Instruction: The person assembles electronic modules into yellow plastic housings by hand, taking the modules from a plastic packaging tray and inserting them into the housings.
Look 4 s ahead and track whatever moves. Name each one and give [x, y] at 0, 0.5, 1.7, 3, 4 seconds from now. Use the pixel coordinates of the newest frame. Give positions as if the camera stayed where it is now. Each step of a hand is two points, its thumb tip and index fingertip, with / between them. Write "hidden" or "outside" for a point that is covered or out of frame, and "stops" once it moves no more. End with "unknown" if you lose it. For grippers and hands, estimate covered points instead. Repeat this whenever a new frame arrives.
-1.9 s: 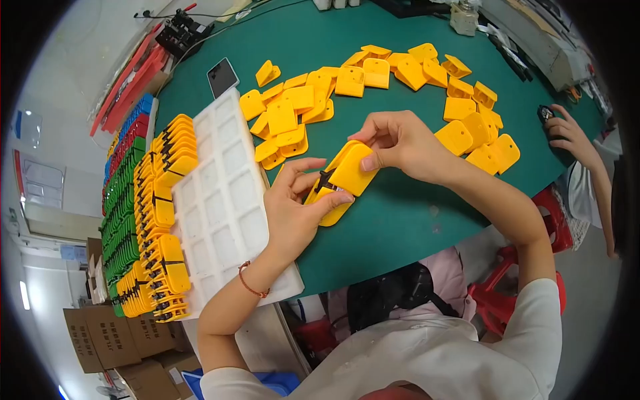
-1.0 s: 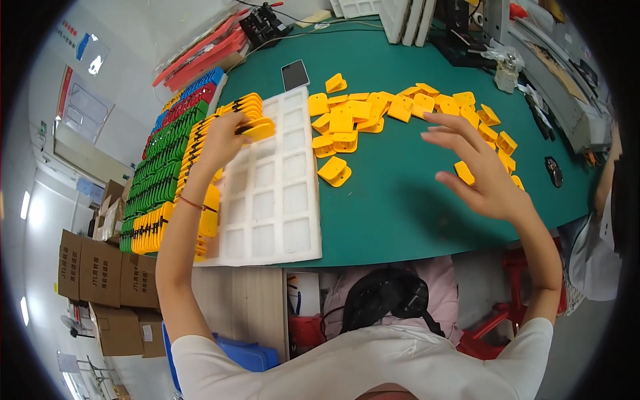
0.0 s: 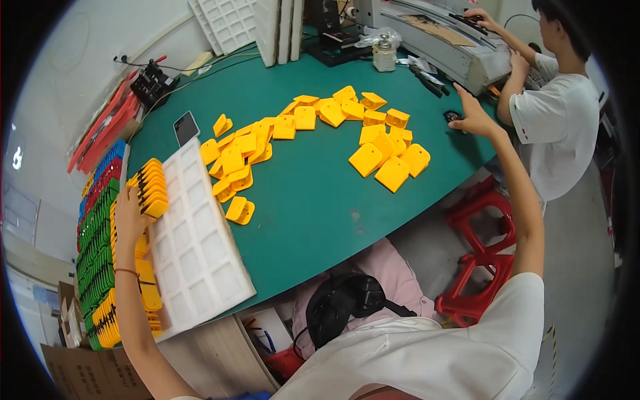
round black watch module: [453, 118] [376, 103] [272, 190] stops
left hand: [144, 216]/[137, 189] [240, 175]/[248, 171] [267, 196]/[275, 174] [278, 206]/[278, 176] [281, 205]/[280, 185]
right hand: [451, 124]/[454, 82] [382, 112]/[378, 75] [296, 213]/[281, 185] [298, 216]/[282, 192] [291, 202]/[289, 174]

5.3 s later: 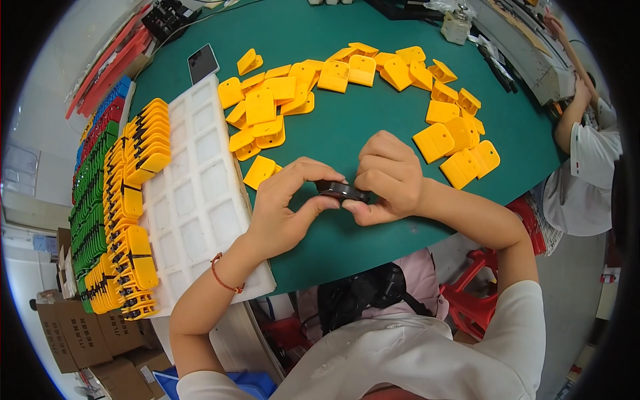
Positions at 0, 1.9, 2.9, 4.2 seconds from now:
round black watch module: [342, 191] [300, 141] [314, 161] hidden
yellow plastic clip housing: hidden [351, 115] [314, 187] hidden
yellow plastic clip housing: hidden hidden [328, 87] [153, 179]
left hand: [332, 199]/[334, 179] [299, 153]/[283, 140] [329, 171]/[304, 140] [151, 181]/[147, 163]
right hand: [346, 203]/[365, 185] [375, 106]/[375, 103] [347, 83]/[340, 66] [442, 114]/[429, 84]

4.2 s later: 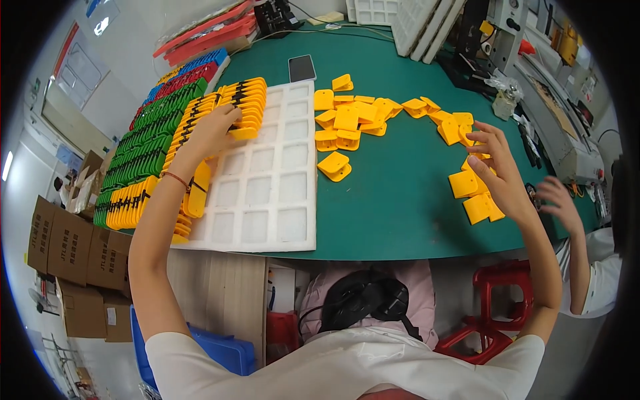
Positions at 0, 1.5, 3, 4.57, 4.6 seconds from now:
round black watch module: [533, 196] [533, 196] [487, 150] [387, 164] [387, 164]
pile of yellow plastic clip housings: [380, 113] [403, 143] [395, 136] stops
left hand: [231, 137]/[236, 121] [385, 113]/[384, 109] [392, 176]/[404, 170] [372, 166]/[384, 148] [373, 167]/[384, 148]
right hand: [473, 157]/[470, 137] [419, 101]/[412, 104] [480, 168]/[498, 134] [395, 189]/[392, 163] [395, 189]/[392, 164]

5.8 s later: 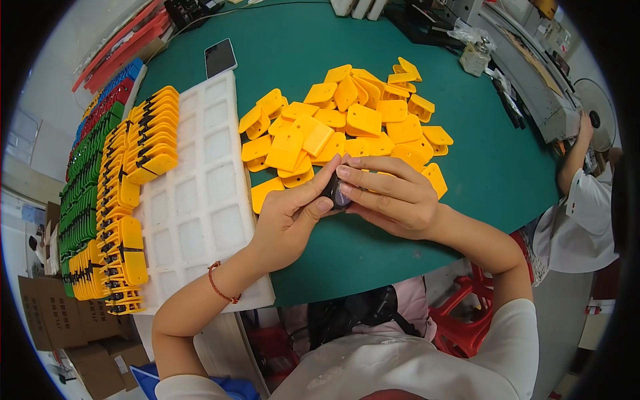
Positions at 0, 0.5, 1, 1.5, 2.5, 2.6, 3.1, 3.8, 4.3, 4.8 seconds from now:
round black watch module: [338, 190] [345, 193] [352, 218] [351, 215] [311, 173] [309, 172] [311, 177] [315, 162] [319, 165] [310, 164]
yellow plastic clip housing: hidden hidden hidden hidden [349, 161] [349, 161] [351, 169] [375, 140] [352, 162] [308, 197]
left hand: [329, 201]/[337, 157] [340, 206]/[340, 181] [340, 217]/[347, 204] [350, 230]/[349, 204] [310, 179]/[321, 149] [302, 175]/[318, 149] [297, 167]/[319, 157] [316, 165]/[311, 148] [324, 178]/[310, 158] [301, 161]/[307, 144]
right hand: [357, 204]/[345, 186] [355, 203]/[357, 169] [353, 229]/[362, 211] [357, 227]/[367, 210] [358, 186]/[354, 163] [360, 178]/[352, 155] [370, 158]/[359, 150] [396, 126]/[370, 117] [371, 157]/[342, 142] [377, 155]/[382, 147]

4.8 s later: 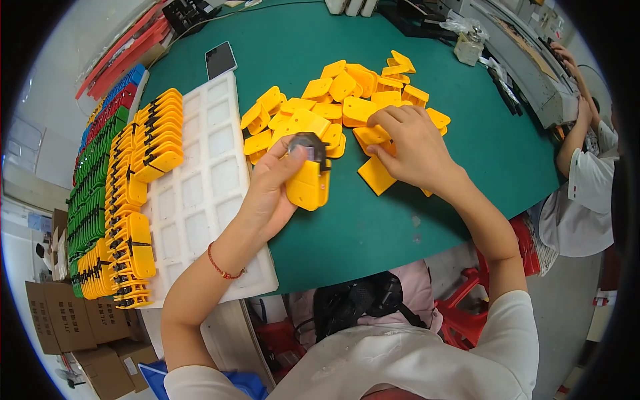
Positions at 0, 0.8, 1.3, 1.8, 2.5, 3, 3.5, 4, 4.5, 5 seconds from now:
round black watch module: [309, 153] [336, 172] [324, 169] [181, 154] hidden hidden hidden hidden hidden hidden
yellow plastic clip housing: [308, 184] [321, 192] [311, 189] [171, 162] hidden hidden hidden hidden hidden hidden
yellow plastic clip housing: [371, 137] [369, 140] [346, 160] [210, 147] [167, 171] stops
left hand: [300, 150]/[306, 135] [341, 189]/[326, 156] [335, 189]/[321, 157] [189, 168]/[181, 149] [156, 163]/[156, 143] [341, 192]/[349, 164] [344, 193]/[339, 175] [342, 189]/[343, 179] [332, 186]/[336, 180] [326, 184]/[333, 177]
right hand: [375, 144]/[380, 136] [373, 130]/[361, 117] [352, 163]/[341, 144] [374, 138]/[351, 115] [362, 138]/[351, 126] [359, 151]/[352, 136] [364, 164]/[345, 136] [372, 164]/[342, 140] [366, 160]/[337, 147] [362, 157]/[333, 145]

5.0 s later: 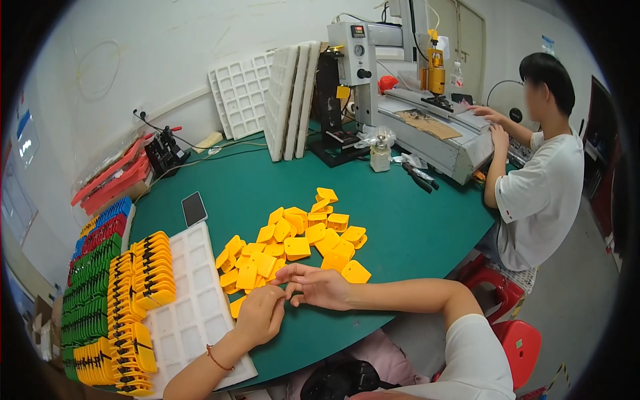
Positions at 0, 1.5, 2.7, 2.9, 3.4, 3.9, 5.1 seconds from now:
round black watch module: hidden hidden hidden hidden hidden [440, 215] [279, 286]

